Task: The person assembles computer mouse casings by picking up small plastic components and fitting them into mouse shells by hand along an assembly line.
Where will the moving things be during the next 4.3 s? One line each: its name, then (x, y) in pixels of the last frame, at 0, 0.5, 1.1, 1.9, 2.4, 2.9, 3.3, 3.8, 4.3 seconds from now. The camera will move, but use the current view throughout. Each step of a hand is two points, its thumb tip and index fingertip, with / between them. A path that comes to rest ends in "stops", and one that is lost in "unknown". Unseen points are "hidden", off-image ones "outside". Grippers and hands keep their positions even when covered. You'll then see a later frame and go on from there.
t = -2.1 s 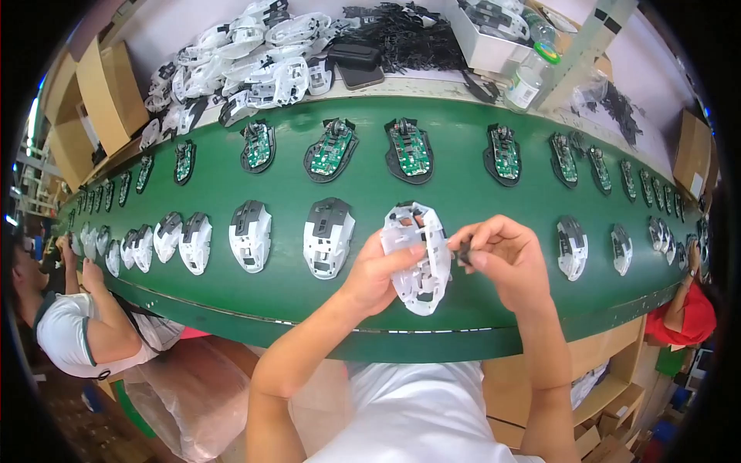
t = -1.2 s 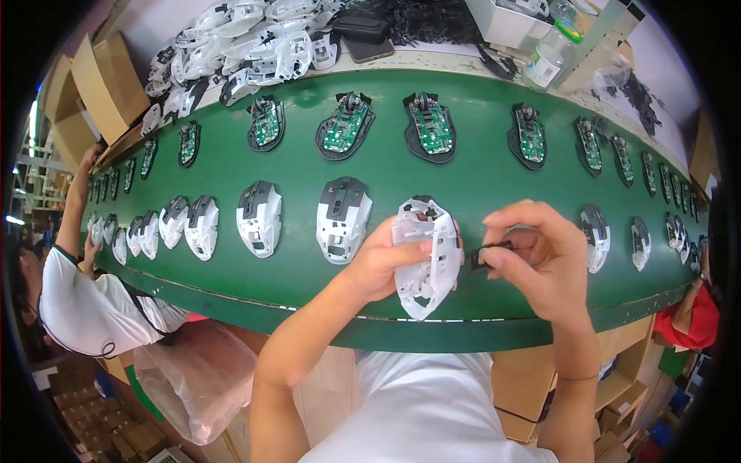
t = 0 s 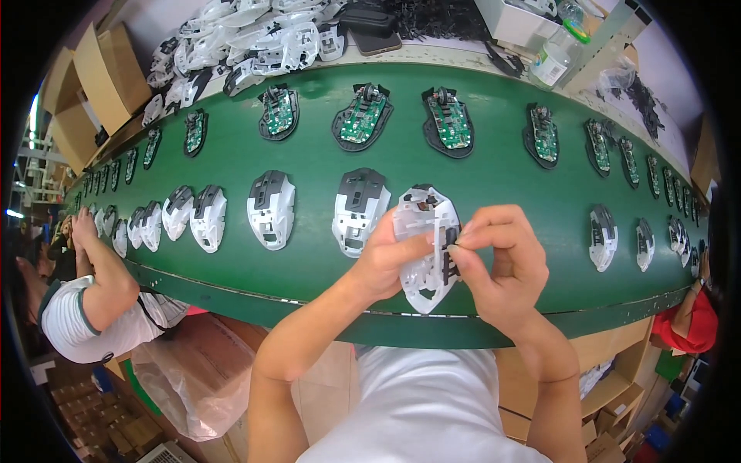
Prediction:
white and black mouse shell: (425, 249) (414, 234) (437, 217) (426, 225) (422, 235) (414, 249) (410, 246) (395, 234) (315, 169)
black side-button piece: (449, 255) (443, 237) (437, 234) (429, 229) (427, 241) (418, 256) (414, 254) (397, 244) (321, 177)
left hand: (431, 241)/(443, 208) (427, 234)/(428, 200) (449, 248)/(434, 182) (414, 249)/(408, 199) (412, 256)/(416, 208) (403, 271)/(418, 213) (402, 272)/(417, 208) (395, 269)/(391, 167) (313, 191)/(334, 144)
right hand: (447, 252)/(465, 240) (432, 257)/(425, 191) (457, 234)/(460, 190) (441, 250)/(426, 188) (434, 264)/(427, 190) (425, 270)/(425, 188) (424, 278)/(415, 210) (411, 269)/(399, 197) (330, 192)/(305, 132)

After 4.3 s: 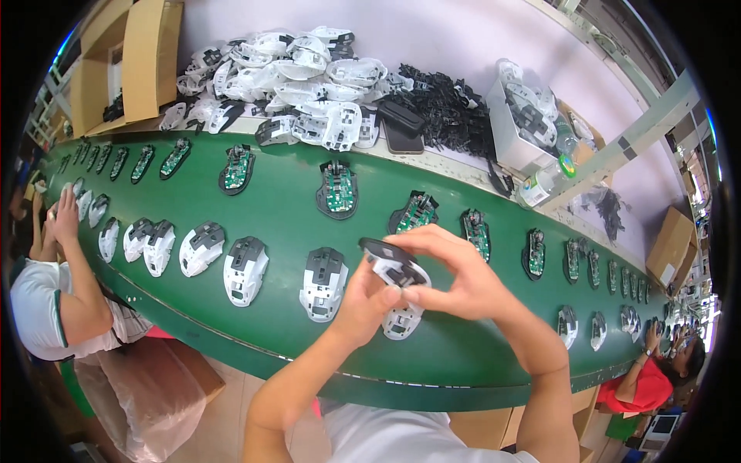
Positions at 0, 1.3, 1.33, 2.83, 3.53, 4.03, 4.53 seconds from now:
white and black mouse shell: (395, 267) (413, 319) (414, 321) (416, 317) (408, 315) (462, 329) (514, 329)
white and black mouse shell: (403, 315) (403, 315) (403, 315) (403, 315) (403, 315) (403, 315) (425, 334)
black side-button piece: (399, 275) hidden hidden hidden (426, 309) hidden hidden
small black plastic insert: hidden (430, 312) (430, 315) (415, 309) (410, 302) hidden hidden
left hand: (398, 288)/(398, 243) (397, 272)/(424, 272) (401, 274)/(426, 276) (408, 323)/(406, 274) (405, 319)/(402, 264) (403, 325)/(408, 286) (417, 364)/(439, 326)
right hand: (413, 292)/(400, 236) (450, 316)/(452, 312) (450, 317)/(450, 312) (419, 324)/(427, 285) (425, 330)/(421, 286) (445, 345)/(475, 312) (514, 266)/(527, 245)

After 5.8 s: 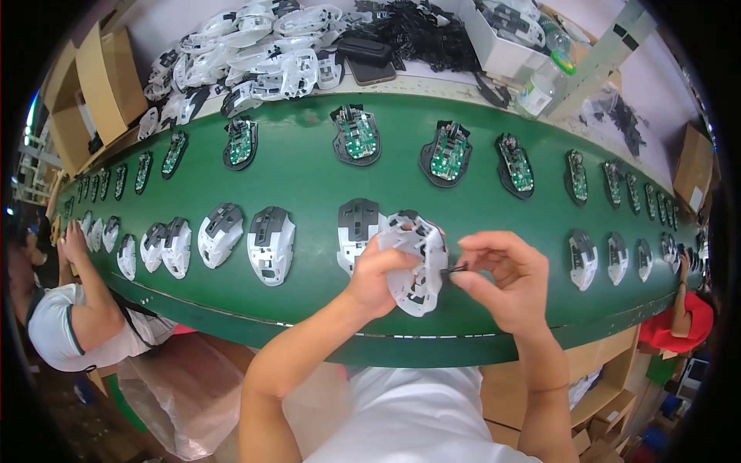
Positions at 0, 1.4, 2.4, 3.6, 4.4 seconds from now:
white and black mouse shell: (415, 263) (406, 265) (395, 265) (399, 259) (389, 270)
black side-button piece: (456, 269) (429, 273) (415, 273) (416, 263) (400, 280)
left hand: (406, 263)/(433, 233) (403, 271)/(413, 241) (398, 266)/(403, 240) (406, 297)/(391, 194) (385, 303)/(394, 208)
right hand: (461, 275)/(463, 248) (435, 280)/(449, 264) (424, 282)/(436, 269) (417, 272)/(411, 222) (399, 292)/(399, 229)

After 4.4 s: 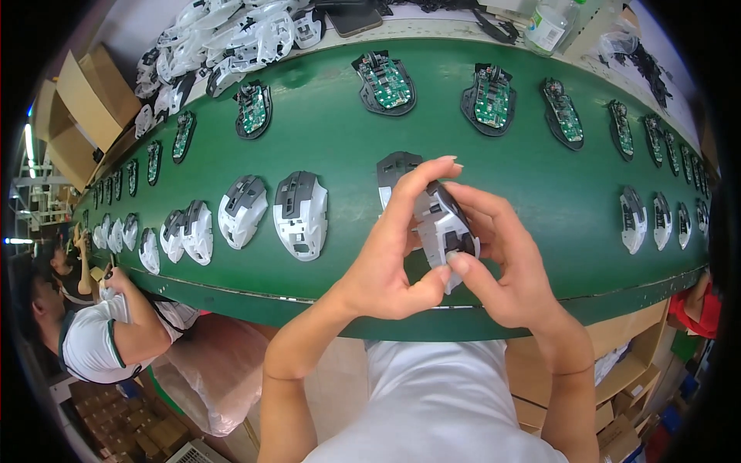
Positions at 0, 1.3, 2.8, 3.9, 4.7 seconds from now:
white and black mouse shell: (445, 234) (350, 207) (379, 245) (376, 208) (361, 213)
black side-button piece: (459, 244) (374, 211) hidden hidden hidden
small black plastic insert: hidden hidden (389, 241) (389, 201) (369, 207)
left hand: (441, 271)/(446, 159) (346, 200)/(394, 157) (360, 192)/(400, 165) (365, 231)/(367, 160) (359, 231)/(354, 172)
right hand: (457, 258)/(454, 184) (425, 11)/(430, 5) (430, 253)/(438, 246) (392, 226)/(390, 153) (387, 229)/(385, 176)

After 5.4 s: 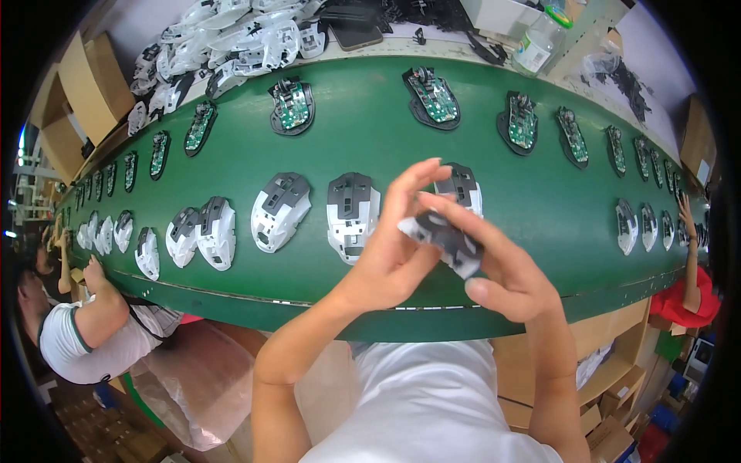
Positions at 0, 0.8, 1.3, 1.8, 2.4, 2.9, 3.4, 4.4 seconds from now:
white and black mouse shell: (446, 243) (577, 216) stops
white and black mouse shell: (460, 194) (452, 196) (360, 205) (365, 210) (411, 230) (407, 219) (394, 218) (385, 209)
small black plastic insert: (419, 37) (419, 37) (419, 37) (415, 101) (402, 216) (390, 222) (378, 214) (368, 205)
left hand: (439, 242)/(434, 162) (430, 233)/(435, 191) (367, 217)/(381, 168) (322, 176)/(368, 170) (395, 216)/(409, 172) (387, 227)/(392, 165) (377, 233)/(376, 163) (365, 230)/(361, 166)
right hand: (467, 287)/(448, 204) (451, 219)/(462, 159) (402, 141)/(378, 125) (405, 38)/(409, 37) (437, 213)/(418, 189) (419, 229)/(406, 220) (403, 220)/(396, 210) (385, 239)/(391, 176)

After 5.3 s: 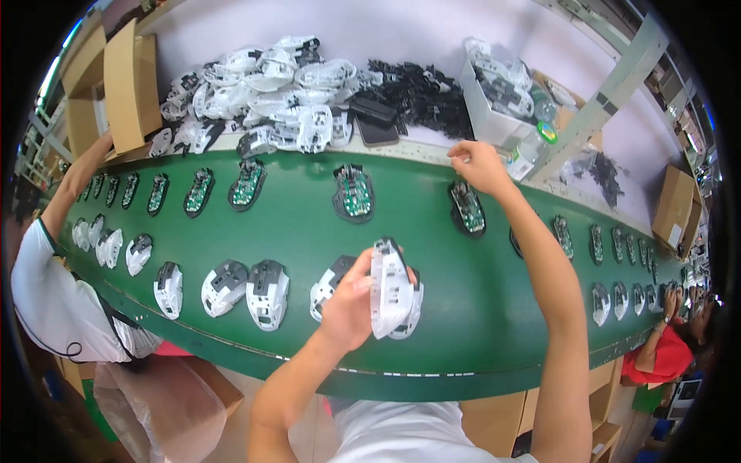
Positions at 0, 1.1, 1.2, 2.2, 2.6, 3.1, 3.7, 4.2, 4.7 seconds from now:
white and black mouse shell: (390, 288) (382, 289) (381, 290) (386, 308) (372, 290) (326, 218) (425, 279) (440, 303) (442, 319)
black side-button piece: hidden (442, 286) (442, 289) (416, 304) (450, 277) (459, 286) (470, 299) (461, 320) (474, 325)
left hand: (371, 282)/(398, 246) (371, 285)/(397, 261) (374, 286)/(394, 259) (403, 324)/(390, 277) (404, 301)/(379, 263) (352, 225)/(308, 210) (419, 267)/(422, 231) (435, 300)/(438, 269) (444, 305)/(445, 281)
right hand: (456, 160)/(454, 154) (448, 295)/(446, 261) (446, 298)/(447, 266) (426, 306)/(422, 288) (459, 284)/(459, 263) (502, 279)/(502, 262) (476, 294)/(477, 268) (474, 321)/(484, 302) (478, 322)/(501, 278)

